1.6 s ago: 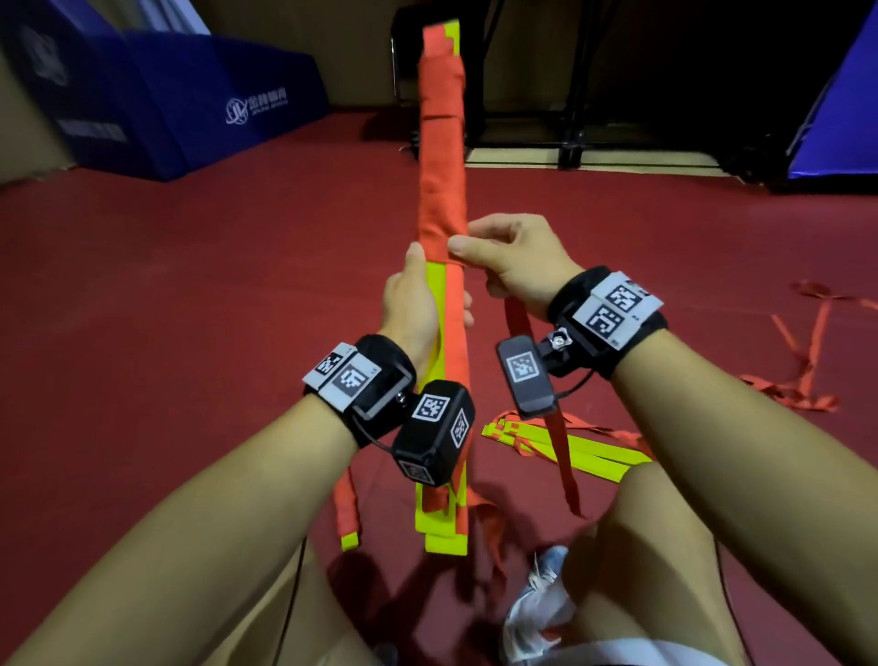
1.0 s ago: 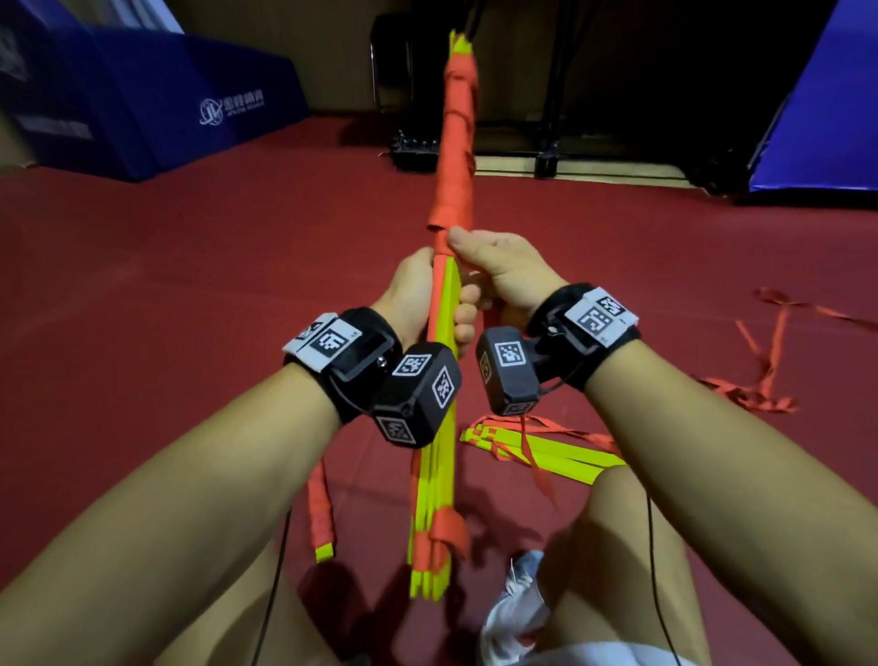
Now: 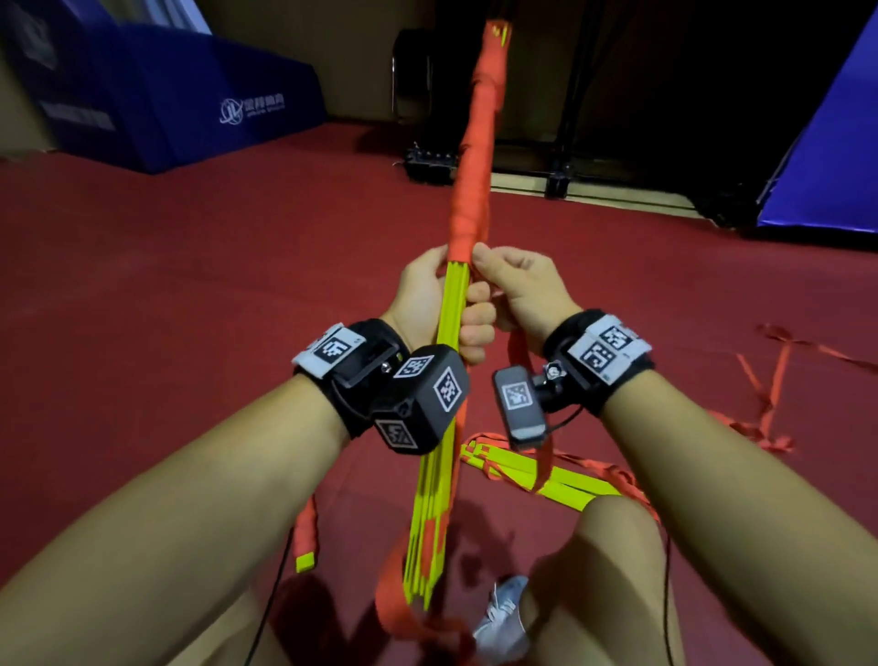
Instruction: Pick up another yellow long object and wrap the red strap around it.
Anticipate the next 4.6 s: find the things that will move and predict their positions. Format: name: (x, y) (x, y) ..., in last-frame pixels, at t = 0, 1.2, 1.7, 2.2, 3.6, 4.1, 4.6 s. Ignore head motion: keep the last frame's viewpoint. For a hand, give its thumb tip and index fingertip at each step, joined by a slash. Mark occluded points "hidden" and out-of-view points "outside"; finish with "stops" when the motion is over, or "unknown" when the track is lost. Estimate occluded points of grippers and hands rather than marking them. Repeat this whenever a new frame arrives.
yellow slat bundle with red strap: (457, 282) (446, 268) (433, 286) (402, 267) (409, 248) (448, 279) (446, 268)
left hand: (460, 247)/(469, 299) (431, 239)/(454, 318) unknown
right hand: (468, 248)/(479, 275) (459, 270)/(487, 265) (436, 267)/(452, 279) (432, 264)/(457, 276) (434, 249)/(450, 273) (447, 291)/(436, 302) (453, 275)/(457, 286)

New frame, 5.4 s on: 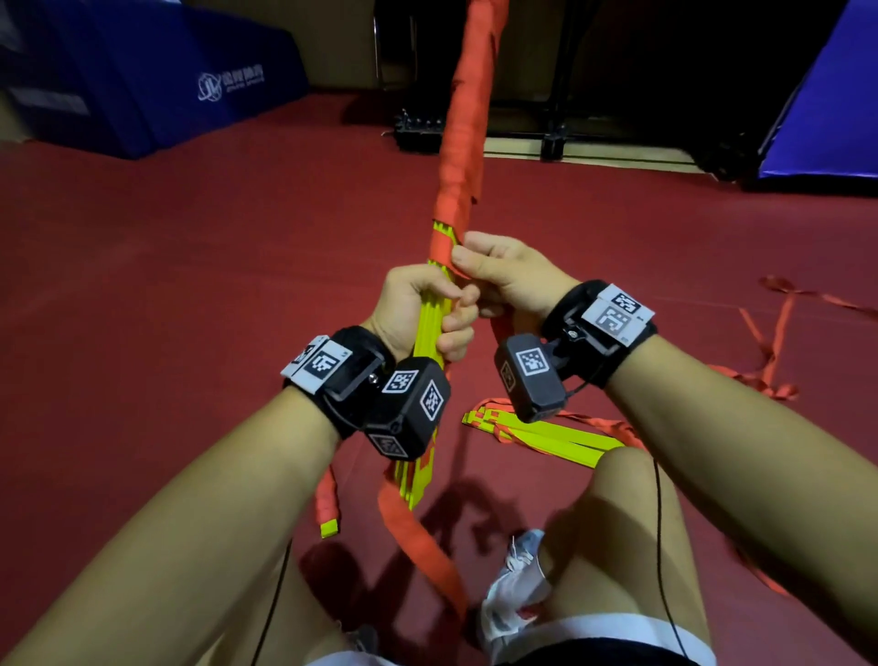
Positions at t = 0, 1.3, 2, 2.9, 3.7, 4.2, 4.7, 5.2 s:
yellow slat bundle with red strap: (449, 227) (465, 198) (451, 185) (465, 192) (444, 164) (456, 186) (429, 175) (440, 176)
left hand: (462, 292)/(468, 301) (478, 314)/(468, 305) (477, 282)/(445, 285) (484, 291)/(487, 322) (458, 298)/(448, 281) (479, 308)/(484, 321) (441, 236)/(449, 273) (460, 256)/(449, 276)
right hand: (443, 252)/(447, 271) (462, 247)/(462, 239) (443, 237)/(448, 252) (463, 245)/(464, 262) (456, 238)/(475, 266) (454, 258)/(457, 262) (447, 255)/(456, 268) (456, 285)/(466, 287)

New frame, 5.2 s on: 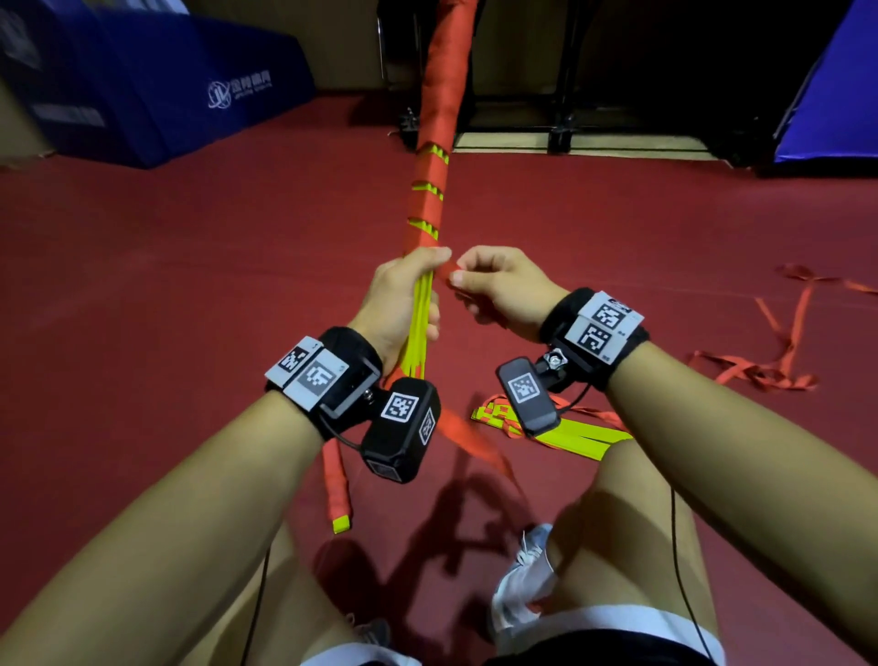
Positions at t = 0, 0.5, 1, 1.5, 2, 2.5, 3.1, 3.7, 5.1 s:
yellow slat bundle with red strap: (431, 172) (472, 184) (473, 194) (471, 178) (432, 173) (442, 153) (397, 164) (391, 152) (329, 180)
left hand: (451, 250)/(442, 271) (485, 291)/(467, 316) (502, 295)/(491, 330) (482, 303)/(447, 301) (471, 304)/(462, 308) (486, 285)/(479, 280) (461, 287)/(442, 238) (457, 237)/(437, 237) (417, 297)/(442, 252)
right hand: (452, 280)/(461, 281) (468, 274)/(466, 278) (455, 272)/(461, 281) (448, 264)/(450, 262) (441, 260)/(456, 281) (445, 241)/(485, 243) (432, 255)/(463, 261) (429, 256)/(443, 248) (430, 305)/(457, 293)

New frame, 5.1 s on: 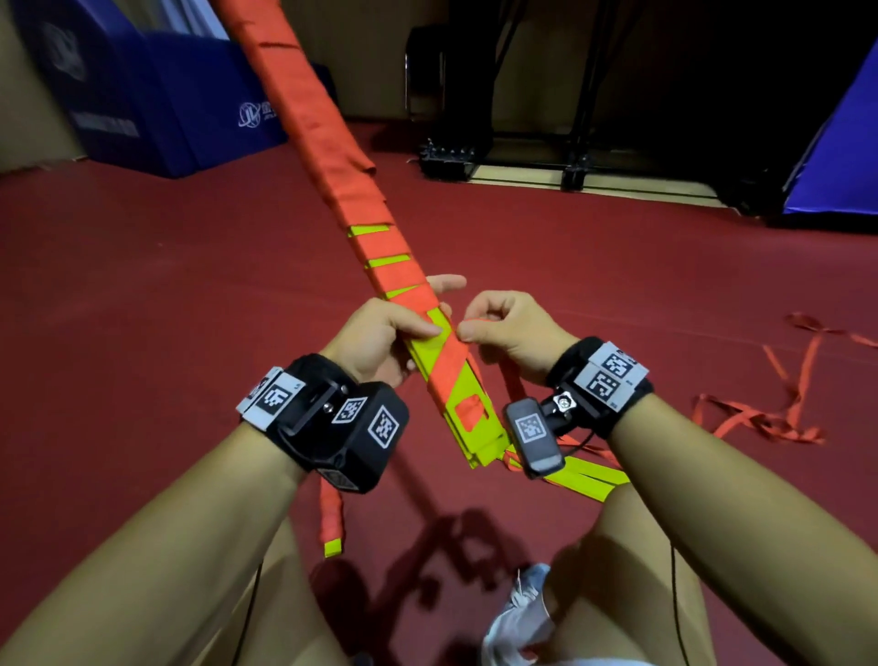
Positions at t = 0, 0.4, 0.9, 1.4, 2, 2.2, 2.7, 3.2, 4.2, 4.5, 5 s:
yellow slat bundle with red strap: (361, 213) (350, 290) (280, 289) (312, 265) (432, 247) (441, 255) (428, 278) (449, 262) (373, 250) (353, 258) (378, 244)
left hand: (437, 329)/(463, 287) (438, 289)/(436, 271) (410, 310)/(399, 288) (438, 354)/(430, 344) (440, 371)/(448, 354) (447, 364)/(449, 367) (453, 324)/(445, 352) (431, 291)/(460, 355) (447, 319)/(441, 302) (430, 303)/(424, 325) (396, 309)/(395, 326)
right hand: (447, 337)/(474, 326) (467, 321)/(464, 336) (414, 339)/(412, 372) (448, 305)/(438, 288) (447, 302)/(449, 304) (468, 277)/(471, 292) (479, 248)/(482, 267) (489, 283)/(499, 254) (426, 326)/(447, 332) (409, 333)/(436, 359) (424, 328)/(448, 349)

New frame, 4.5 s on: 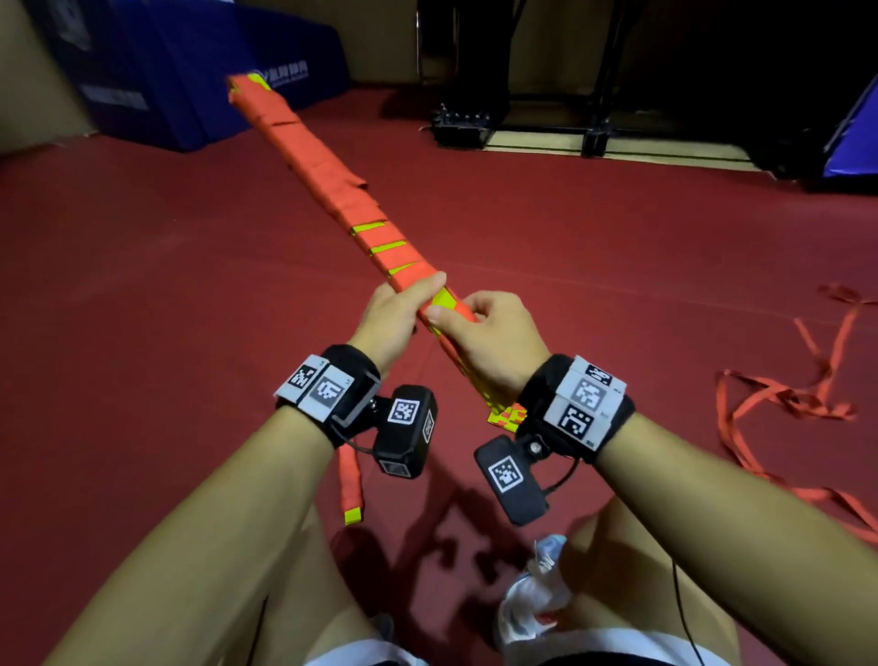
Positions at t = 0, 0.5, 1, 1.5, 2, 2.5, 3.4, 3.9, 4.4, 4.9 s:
yellow slat bundle with red strap: (368, 227) (394, 212) (394, 198) (391, 196) (384, 218) (376, 243) (386, 216) (392, 214) (398, 217) (398, 232)
left hand: (449, 273)/(443, 297) (413, 281)/(412, 299) (428, 263)/(436, 266) (434, 289)/(433, 264) (438, 294)/(431, 279) (425, 305)/(419, 312) (416, 275)/(420, 276) (437, 292)/(432, 280) (431, 286)/(434, 294) (453, 302)/(434, 313)
right hand: (427, 306)/(455, 332) (442, 301)/(468, 322) (442, 299)/(466, 310) (441, 309)/(462, 316) (434, 324)/(455, 318) (440, 340)/(455, 332) (435, 310)/(453, 313) (435, 303)/(459, 309) (444, 308)/(463, 313) (447, 319)/(467, 323)

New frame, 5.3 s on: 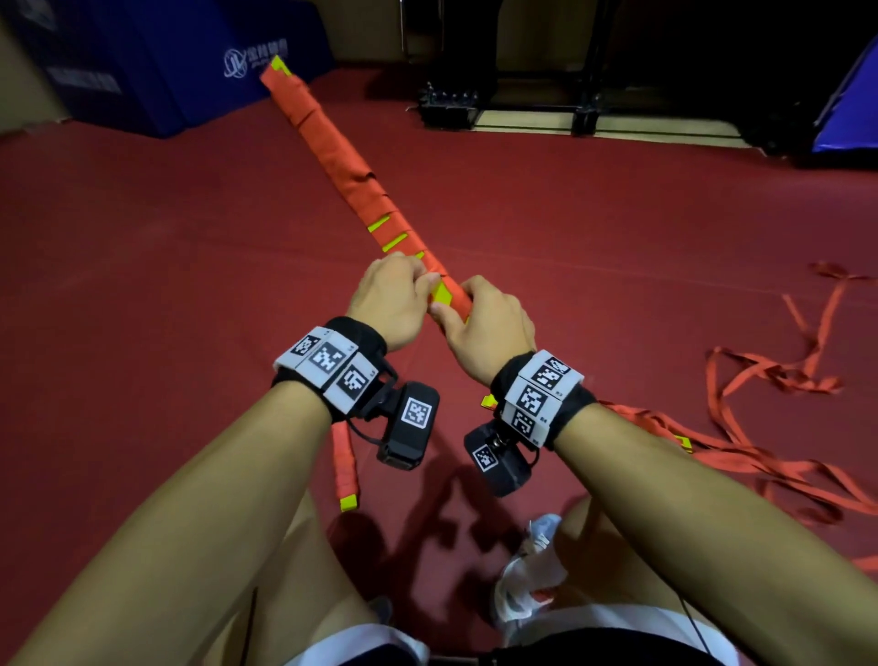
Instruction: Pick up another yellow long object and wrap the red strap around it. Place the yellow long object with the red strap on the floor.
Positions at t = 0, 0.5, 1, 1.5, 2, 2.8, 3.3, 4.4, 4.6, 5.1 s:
yellow slat bundle with red strap: (376, 211) (386, 196) (383, 185) (381, 173) (354, 66) outside (229, 48) (344, 409) (351, 423) (358, 421)
left hand: (430, 272)/(420, 297) (445, 263)/(428, 285) (434, 248)/(422, 232) (426, 233)/(418, 247) (406, 151)/(382, 155) (210, 123)/(199, 118) (274, 139)/(270, 136) (352, 439)/(352, 433) (357, 457)/(358, 451) (360, 448)/(361, 449)
right hand: (434, 301)/(457, 299) (436, 290)/(456, 285) (434, 276)/(453, 273) (434, 267)/(455, 264) (410, 200)/(430, 207) (403, 53)/(419, 66) (399, 70)/(406, 76) (356, 425)/(354, 423) (356, 445)/(355, 445) (362, 445)/(360, 447)

